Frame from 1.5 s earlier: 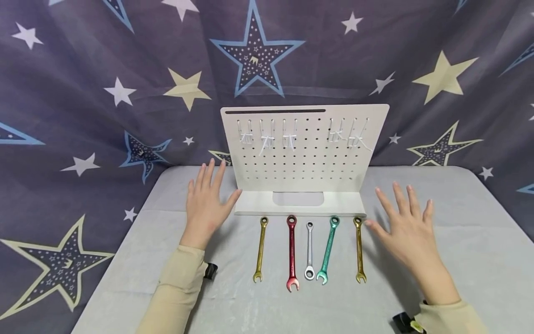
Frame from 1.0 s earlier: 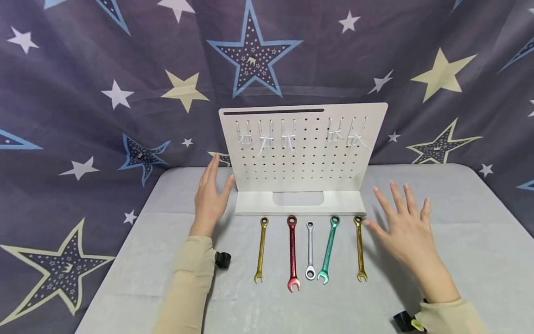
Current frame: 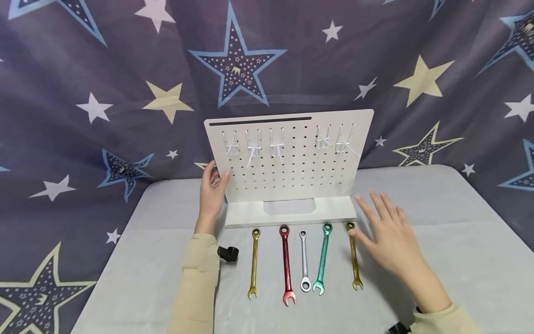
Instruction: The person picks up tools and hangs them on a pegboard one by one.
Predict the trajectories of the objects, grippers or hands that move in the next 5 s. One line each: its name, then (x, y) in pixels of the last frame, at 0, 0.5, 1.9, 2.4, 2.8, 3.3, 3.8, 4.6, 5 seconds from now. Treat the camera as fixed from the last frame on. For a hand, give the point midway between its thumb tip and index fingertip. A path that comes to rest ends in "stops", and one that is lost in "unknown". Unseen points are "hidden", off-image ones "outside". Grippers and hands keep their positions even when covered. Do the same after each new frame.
gold combination wrench: (354, 255) (354, 255) (354, 254) (360, 253) (359, 252) (359, 253) (355, 236) (355, 220) (361, 214)
right hand: (347, 212) (348, 214) (346, 248) (350, 248) (352, 251) (352, 254) (348, 238) (351, 222) (357, 217)

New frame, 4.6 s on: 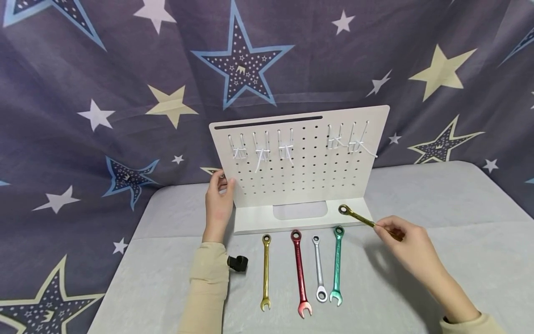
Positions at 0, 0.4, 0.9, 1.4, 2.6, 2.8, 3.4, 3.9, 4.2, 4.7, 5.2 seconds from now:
gold combination wrench: (373, 225) (380, 218) (400, 203) (399, 191) (376, 173) (374, 171) (364, 167) (359, 165) (355, 165) stops
right hand: (368, 226) (374, 220) (392, 208) (390, 196) (370, 177) (368, 175) (356, 173) (350, 172) (347, 172) (350, 175) (344, 198)

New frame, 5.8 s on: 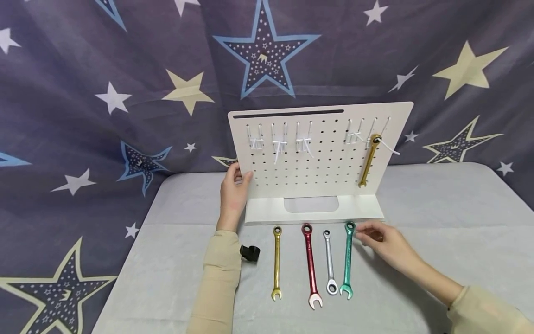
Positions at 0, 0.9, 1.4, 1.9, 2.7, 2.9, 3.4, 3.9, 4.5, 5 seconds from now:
green combination wrench: (348, 259) (349, 260) (376, 259) (380, 258) (378, 256) (376, 253) (374, 239) (380, 209) (374, 185) (368, 182)
right hand: (349, 232) (341, 245) (359, 244) (361, 248) (359, 247) (357, 242) (358, 227) (367, 197) (362, 173) (356, 169)

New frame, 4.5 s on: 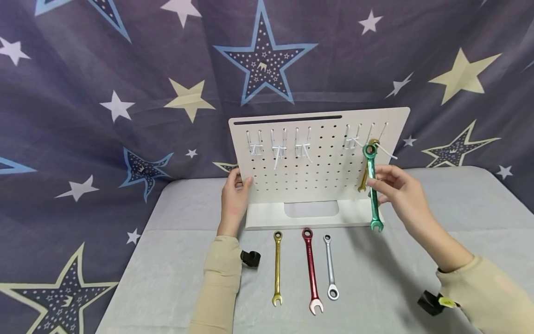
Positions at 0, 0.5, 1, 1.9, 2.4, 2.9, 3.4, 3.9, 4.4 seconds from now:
green combination wrench: (373, 188) (367, 186) (357, 182) (350, 167) stops
right hand: (360, 176) (355, 173) (347, 171) (345, 170) (347, 193) (336, 232) (329, 256) (323, 255) (325, 255)

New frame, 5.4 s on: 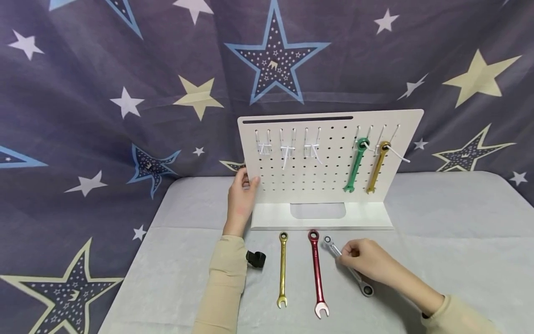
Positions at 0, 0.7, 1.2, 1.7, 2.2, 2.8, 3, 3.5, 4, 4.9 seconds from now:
silver double-ring wrench: (347, 265) (335, 243) (325, 216) (326, 197) (321, 192) (317, 185) (317, 182) (314, 173) (313, 169) (311, 166)
right hand: (335, 259) (328, 236) (318, 209) (319, 191) (314, 185) (310, 178) (310, 175) (308, 168) (307, 165) (344, 174)

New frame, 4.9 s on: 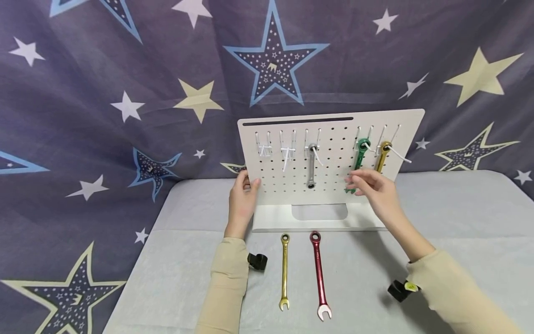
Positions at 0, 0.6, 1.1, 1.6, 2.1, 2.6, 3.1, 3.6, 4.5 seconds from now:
gold combination wrench: (285, 271) (285, 271) (285, 271) (285, 271) (285, 271) (285, 271) (285, 271) (285, 270) (269, 261)
left hand: (252, 176) (252, 176) (252, 176) (251, 176) (248, 179) (246, 196) (270, 235) (279, 253) (271, 257)
right hand: (345, 175) (385, 175) (402, 166) (393, 161) (389, 165) stops

